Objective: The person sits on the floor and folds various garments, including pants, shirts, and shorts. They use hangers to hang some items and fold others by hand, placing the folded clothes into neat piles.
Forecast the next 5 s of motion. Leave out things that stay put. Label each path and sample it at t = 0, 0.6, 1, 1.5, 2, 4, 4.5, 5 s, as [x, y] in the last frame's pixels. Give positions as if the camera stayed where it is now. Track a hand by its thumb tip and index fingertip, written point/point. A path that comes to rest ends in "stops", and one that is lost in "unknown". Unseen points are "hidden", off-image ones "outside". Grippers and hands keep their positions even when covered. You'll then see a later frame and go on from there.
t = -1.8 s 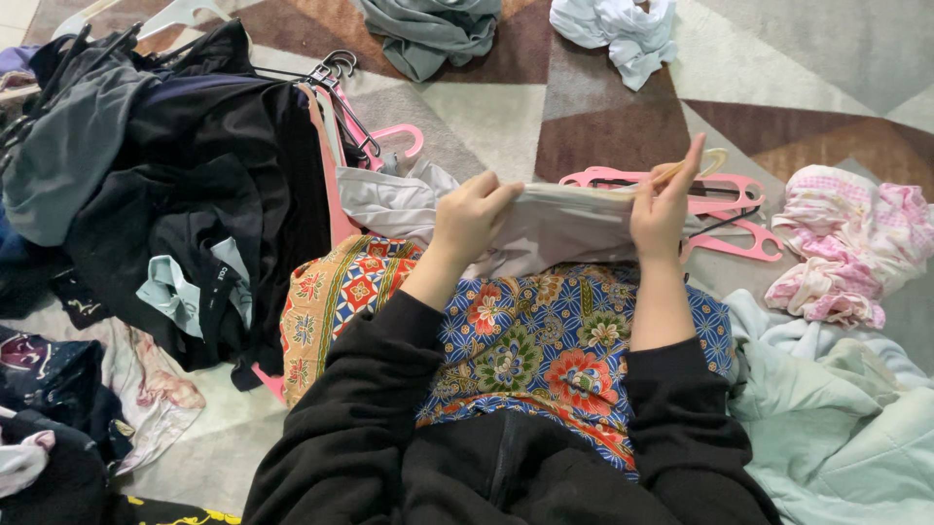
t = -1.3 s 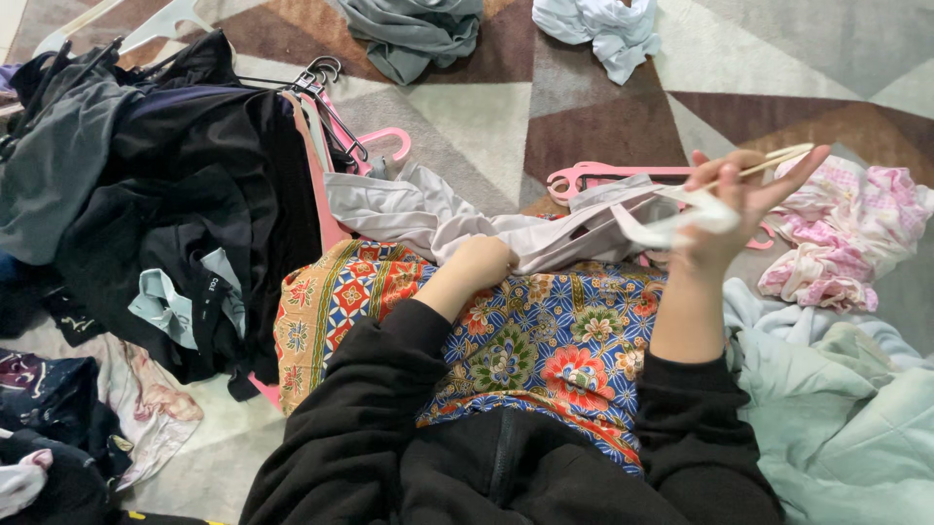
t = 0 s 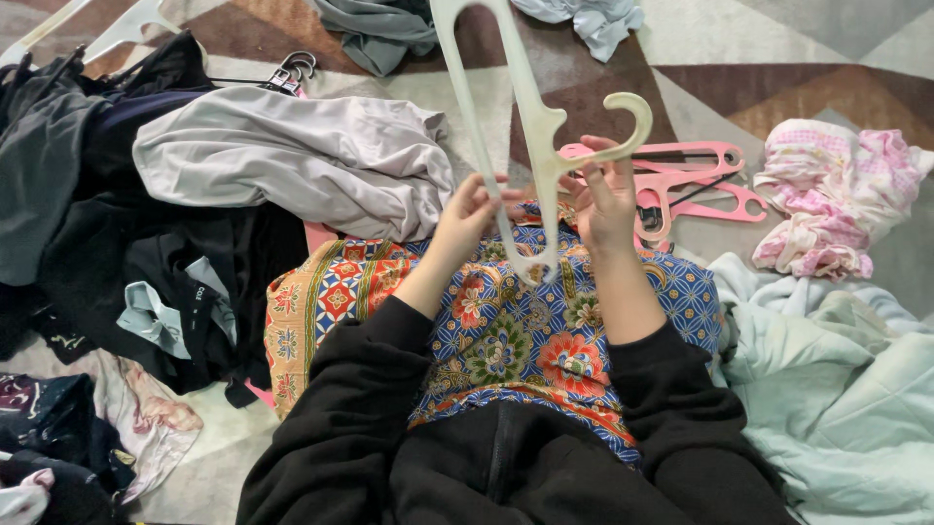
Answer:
light grey garment: [299, 157] [299, 157] [299, 157] [300, 156] [332, 158] [496, 92] [504, 225] [444, 138]
white plastic hanger: [518, 128] [523, 257] [604, 134] [650, 174] [649, 187] stops
left hand: [499, 200]/[507, 179] [473, 193]/[479, 185] [438, 172]/[413, 118] [377, 183]/[378, 177] [447, 159]/[447, 150] unknown
right hand: [591, 165]/[599, 141] [601, 170]/[568, 173] [660, 164]/[655, 162] [669, 213]/[662, 208] [600, 199]/[621, 169] outside [531, 147]/[538, 93] [659, 124]/[641, 122]

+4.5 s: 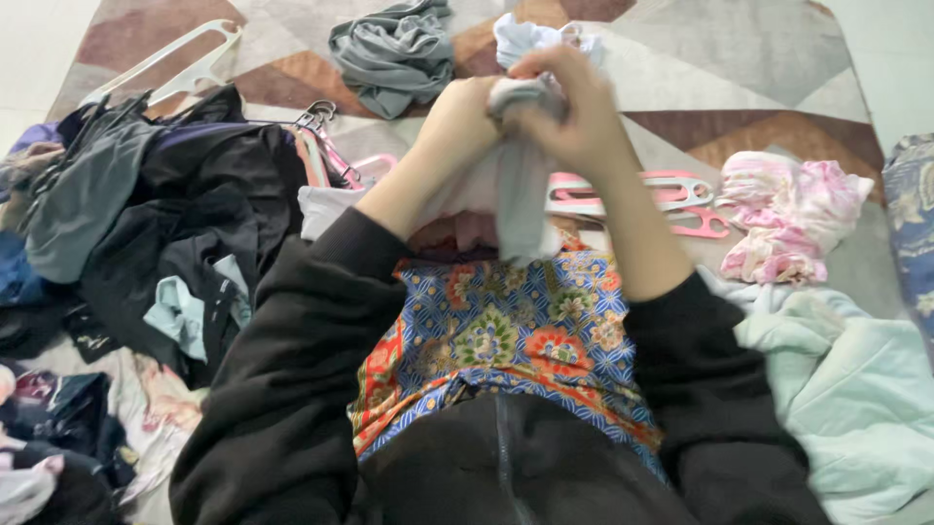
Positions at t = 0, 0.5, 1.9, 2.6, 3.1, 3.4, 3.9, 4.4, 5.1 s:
light grey garment: [504, 178] [458, 142] [593, 192] [681, 96] stops
black shorts: [255, 182] [255, 182] [255, 182] [255, 182] [248, 148] [274, 142] [418, 101] [545, 205] [509, 192]
coral pink plastic hanger: [314, 160] [314, 160] [314, 160] [314, 160] [316, 169] [331, 138] [504, 25] [541, 157] [571, 169]
left hand: [518, 118]/[526, 94] [274, 22]/[282, 4] [573, 171]/[573, 120] [346, 183]/[298, 148] [284, 167]/[264, 167] [323, 154]/[315, 153] [349, 19]/outside [466, 189]/[453, 140] [510, 227]/[508, 221]
right hand: [524, 120]/[528, 81] [633, 140]/[619, 140] [616, 183]/[622, 150] [682, 174]/[693, 158] [578, 185]/[577, 167] [463, 214]/[456, 172] [505, 125]/[513, 98] [585, 167]/[605, 178] [515, 219]/[519, 182]

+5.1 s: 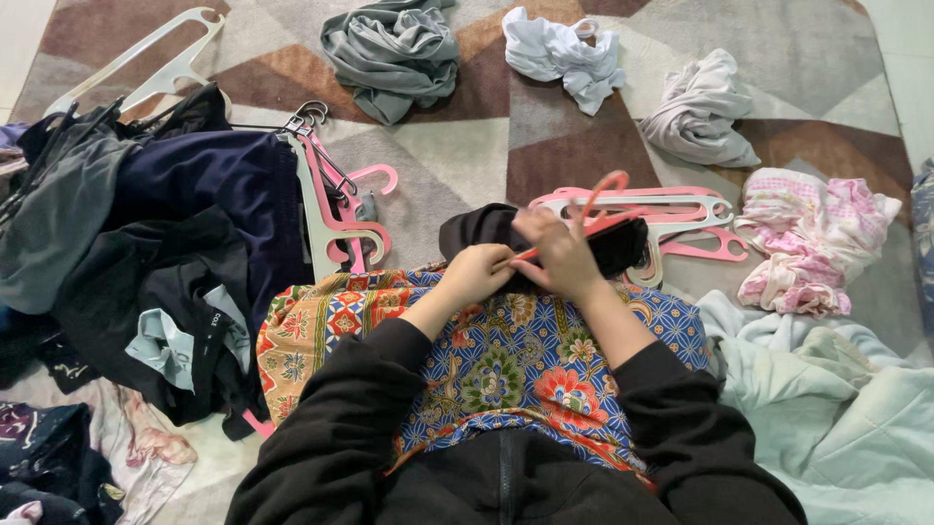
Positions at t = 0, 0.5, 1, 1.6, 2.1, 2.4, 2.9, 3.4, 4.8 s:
black shorts: [511, 233] [523, 227] [534, 242] [533, 242] [550, 238] [550, 243] stops
coral pink plastic hanger: [584, 229] [598, 230] [601, 232] [613, 224] [645, 220] [642, 226] [607, 229] [627, 228] [512, 235]
left hand: [511, 269]/[509, 261] [517, 286]/[517, 269] [509, 252]/[504, 235] [499, 244]/[500, 237] [430, 192]/[430, 194] [453, 204]/[449, 194] [507, 252]/[499, 242] [480, 234]/[475, 231] [479, 246]/[486, 229]
right hand: [517, 264]/[522, 225] [532, 267]/[554, 253] [550, 238]/[560, 231] [540, 235]/[537, 223] [580, 198]/[586, 201] [565, 214]/[570, 212] [530, 235]/[536, 232] [549, 229]/[556, 226] [581, 219]/[604, 197]

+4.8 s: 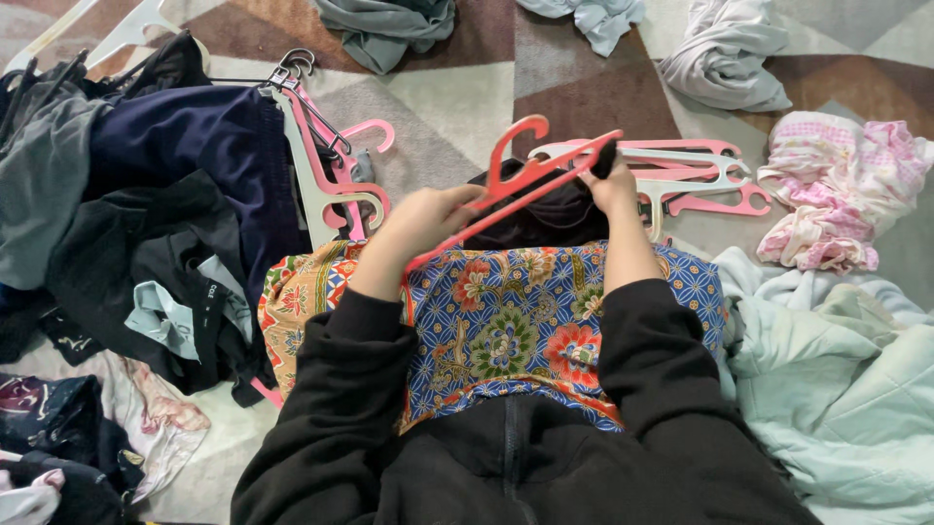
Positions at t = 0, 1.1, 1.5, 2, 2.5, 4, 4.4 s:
black shorts: [547, 207] [452, 201] [452, 201] [452, 201] [484, 198] [506, 184] [521, 216]
coral pink plastic hanger: [508, 197] [438, 88] [537, 94] [574, 110] [651, 72] [657, 191] [657, 191]
left hand: [473, 210]/[480, 190] [406, 138]/[412, 122] [486, 187]/[513, 135] [504, 191]/[535, 151] [482, 200]/[467, 153] [479, 179]/[480, 169] [525, 274]/[531, 258]
right hand: [583, 174]/[608, 148] [491, 239]/[486, 196] [611, 160]/[623, 99] [632, 172]/[613, 172] [655, 156]/[661, 147] [538, 201]/[532, 171] [552, 245]/[551, 175]

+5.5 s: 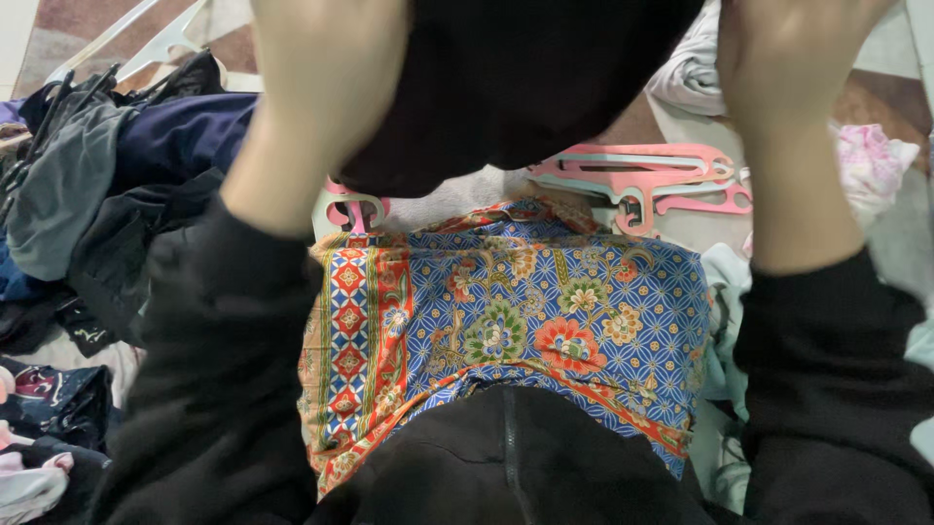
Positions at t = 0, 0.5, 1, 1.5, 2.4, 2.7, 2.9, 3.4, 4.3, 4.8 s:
black shorts: [518, 80] [473, 198] [504, 181] [476, 208] [480, 216] [480, 204] [543, 269] [524, 193] [542, 195] [547, 153]
left hand: [375, 29]/[379, 15] [431, 283]/[428, 261] [470, 247]/[478, 243] [511, 221]/[519, 212] [464, 247]/[472, 227] [516, 263]/[544, 234] [525, 323]/[558, 310] [500, 250]/[474, 176] [530, 235]/[532, 169] [536, 154]/[515, 128]
right hand: [756, 21]/[759, 21] [598, 257]/[599, 246] [648, 180]/[640, 158] [544, 236]/[554, 201] [519, 284]/[517, 240] [514, 272]/[516, 213] [532, 249]/[528, 209] [556, 200]/[560, 165] [551, 217]/[570, 165] [582, 189]/[602, 131]

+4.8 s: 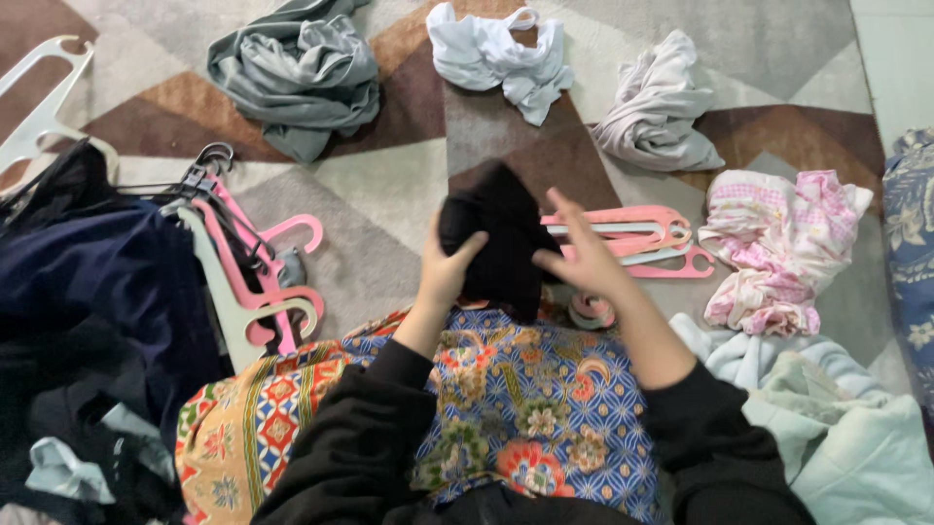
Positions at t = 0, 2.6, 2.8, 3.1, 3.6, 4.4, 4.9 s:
black shorts: [496, 236] [455, 224] [453, 223] [451, 221] [471, 225] [490, 69] [490, 69]
white garment: [499, 57] hidden [705, 61] [663, 103] stops
left hand: [485, 235]/[460, 203] [409, 215]/[393, 199] [408, 215]/[392, 198] [406, 213]/[390, 198] [445, 213]/[440, 203] [445, 207]/[424, 188] [462, 241]/[442, 195]

